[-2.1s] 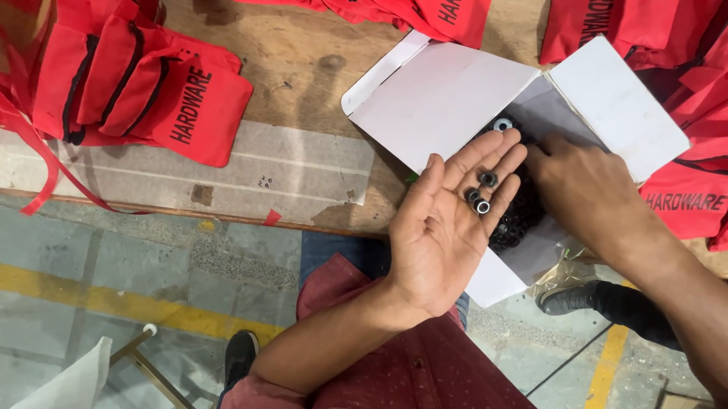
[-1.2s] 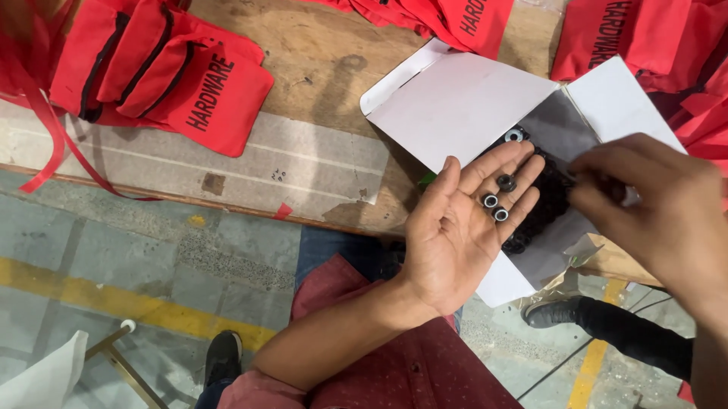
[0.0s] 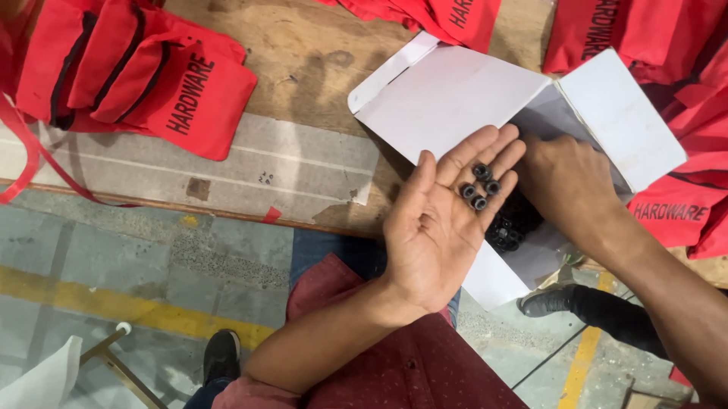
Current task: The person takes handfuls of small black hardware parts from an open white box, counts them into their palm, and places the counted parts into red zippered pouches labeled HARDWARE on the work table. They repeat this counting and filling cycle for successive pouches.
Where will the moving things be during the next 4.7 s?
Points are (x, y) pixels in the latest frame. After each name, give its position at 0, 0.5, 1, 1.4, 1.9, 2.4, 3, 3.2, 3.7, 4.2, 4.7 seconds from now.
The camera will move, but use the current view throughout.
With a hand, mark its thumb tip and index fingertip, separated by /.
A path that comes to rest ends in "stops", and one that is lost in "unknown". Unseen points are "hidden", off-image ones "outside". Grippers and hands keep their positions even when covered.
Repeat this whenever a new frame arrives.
left hand: (422, 152)/(497, 128) (426, 151)/(506, 129) (426, 152)/(507, 128) (425, 157)/(506, 136) (429, 157)/(509, 134) (425, 159)/(504, 135) (422, 160)/(506, 137) (421, 161)/(505, 140) (421, 161)/(506, 139) stops
right hand: (522, 166)/(532, 158) (536, 175)/(526, 147) (542, 170)/(535, 154) (548, 183)/(543, 170) (570, 175)/(554, 165) (528, 175)/(526, 153) (529, 184)/(532, 187) (525, 188)/(524, 186) (524, 186)/(524, 179) (589, 167)/(560, 176) (628, 161)/(544, 170)

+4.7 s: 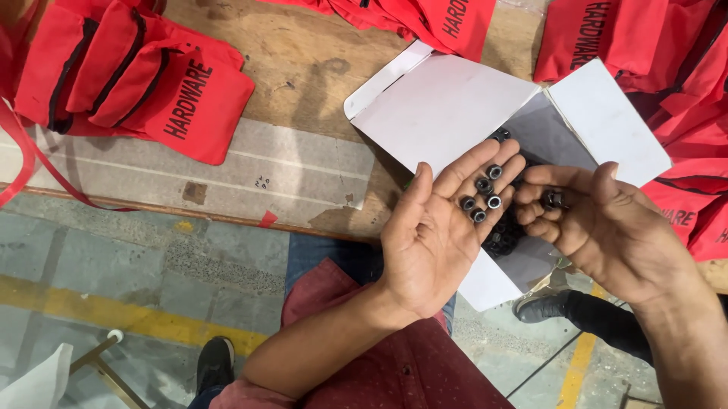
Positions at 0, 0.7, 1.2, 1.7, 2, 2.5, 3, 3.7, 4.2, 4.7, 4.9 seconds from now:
handful of small black nuts: (481, 195) (478, 194) (480, 197) (483, 195) (483, 194) (477, 204) (475, 197) (479, 207) stops
left hand: (419, 165)/(498, 143) (416, 166)/(492, 142) (441, 173)/(495, 145) (480, 202)/(496, 146) (473, 204)/(496, 145) (419, 167)/(495, 144) (414, 167)/(490, 144) (422, 166)/(497, 142) stops
right hand: (612, 168)/(533, 177) (584, 204)/(545, 182) (591, 188)/(554, 199) (593, 195)/(550, 201) (577, 207)/(538, 201) (487, 244)/(493, 174) (521, 249)/(501, 208) (536, 229)/(533, 198) (496, 227)/(509, 182) (508, 190)/(512, 160) (517, 207)/(523, 176)

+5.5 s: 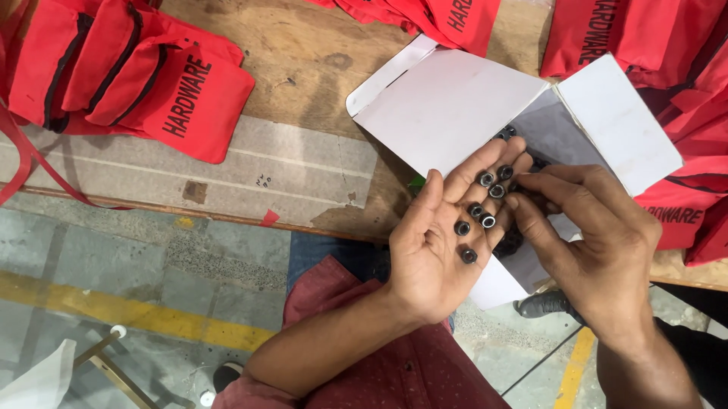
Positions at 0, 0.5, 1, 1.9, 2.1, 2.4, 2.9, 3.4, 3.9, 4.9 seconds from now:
handful of small black nuts: (482, 210) (484, 210) (485, 210) (538, 201) (548, 200) (563, 198) (539, 203) hidden hidden hidden
red zippered HARDWARE pouch: hidden hidden hidden hidden outside outside outside outside (454, 170) (305, 173)
left hand: (431, 172)/(502, 142) (430, 170)/(504, 141) (431, 170)/(505, 139) (596, 191)/(600, 202) (646, 205)/(645, 204) (595, 22)/outside outside outside (421, 251)/(426, 223) (313, 229)/(306, 213)
right hand: (517, 205)/(525, 175) (508, 204)/(523, 172) (510, 204)/(524, 172) (628, 192)/(535, 190) (629, 188)/(552, 175) (587, 176)/(574, 181) (559, 179)/(544, 187) (564, 171)/(535, 172) (432, 229)/(424, 247) (394, 171)/(368, 174)

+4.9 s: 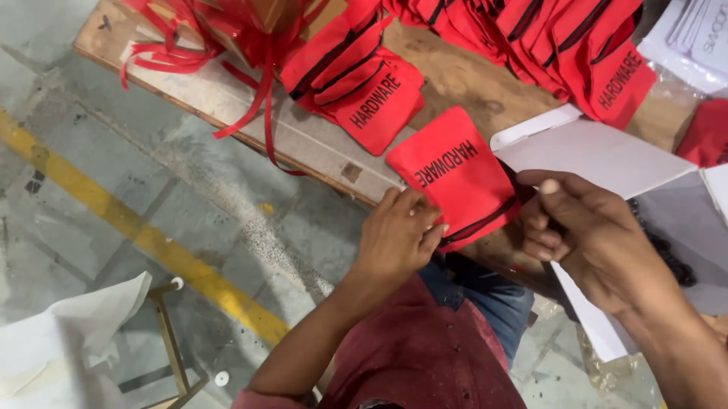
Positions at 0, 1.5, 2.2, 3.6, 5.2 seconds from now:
red zippered HARDWARE pouch: (453, 178) (454, 181) (464, 178) (426, 204) (429, 103)
left hand: (441, 226)/(438, 212) (459, 219)/(470, 193) (449, 193)/(433, 153) (321, 127)/(307, 98) unknown
right hand: (545, 186)/(514, 188) (542, 189)/(469, 190) (453, 230)/(470, 188) (447, 208)/(447, 190) (432, 168)/(432, 157)

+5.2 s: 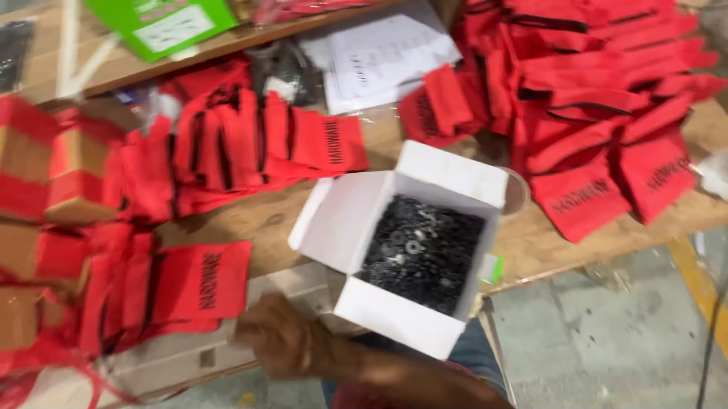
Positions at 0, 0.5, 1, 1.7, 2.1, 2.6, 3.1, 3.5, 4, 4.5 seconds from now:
plastic water bottle with blue label: (715, 170) (715, 170) outside (660, 308) hidden hidden hidden hidden hidden hidden
right hand: (256, 327)/(241, 327) (504, 388)/(488, 369) outside (599, 315)/(641, 297) (560, 274)/(593, 268) (534, 281)/(543, 271) (536, 291)/(546, 280) (535, 297)/(549, 285) (620, 316)/(619, 304) (523, 298)/(498, 265)

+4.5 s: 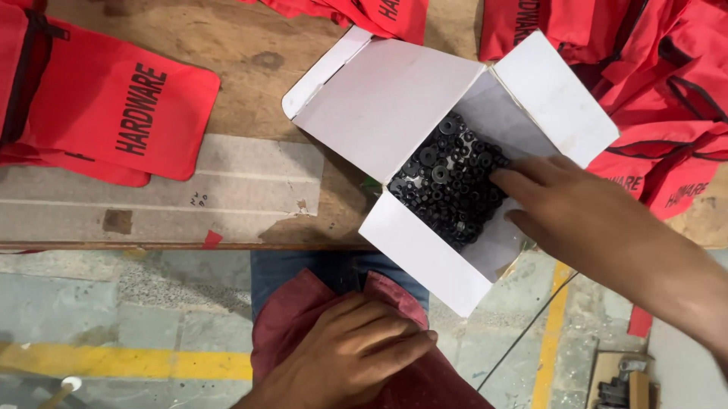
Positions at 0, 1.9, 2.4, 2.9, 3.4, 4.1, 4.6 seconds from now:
right hand: (522, 224)/(507, 181) (493, 176)/(489, 137) unknown

